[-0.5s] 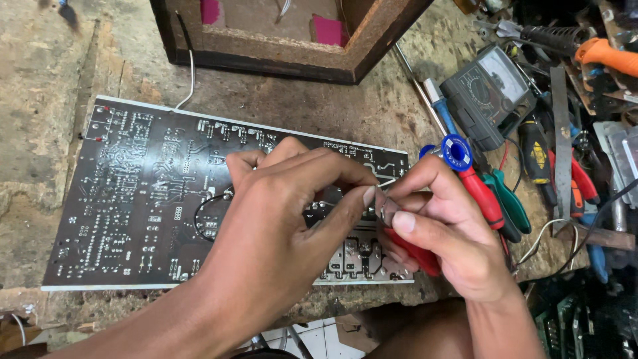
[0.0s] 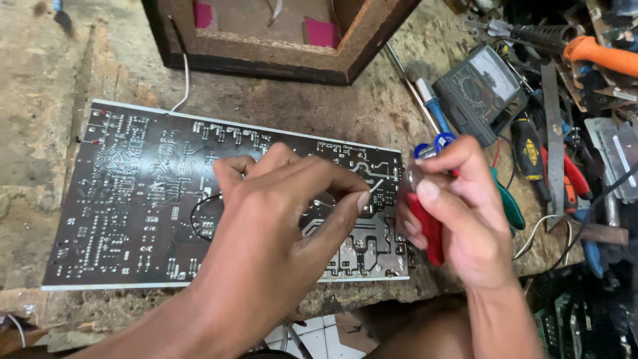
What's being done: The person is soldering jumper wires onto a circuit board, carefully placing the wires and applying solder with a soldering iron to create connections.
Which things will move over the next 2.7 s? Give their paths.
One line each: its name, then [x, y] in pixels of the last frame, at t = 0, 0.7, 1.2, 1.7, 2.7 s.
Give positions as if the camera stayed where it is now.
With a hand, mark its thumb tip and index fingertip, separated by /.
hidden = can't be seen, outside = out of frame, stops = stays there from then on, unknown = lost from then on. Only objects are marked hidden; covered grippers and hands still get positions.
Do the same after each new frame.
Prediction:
red-handled wire cutters: [423, 214] [394, 240] [392, 234] [406, 206] [425, 225]
short white jumper wire: [374, 187] [373, 189] [373, 183] [383, 203] [385, 228]
left hand: [359, 208]/[364, 200] [364, 205]/[364, 201] [361, 201]/[366, 201] [373, 222]/[379, 217] [376, 227]/[361, 238]
right hand: [422, 190]/[433, 179] [392, 223]/[398, 213] [391, 217]/[394, 207] [403, 181]/[411, 172] [387, 230]/[395, 225]

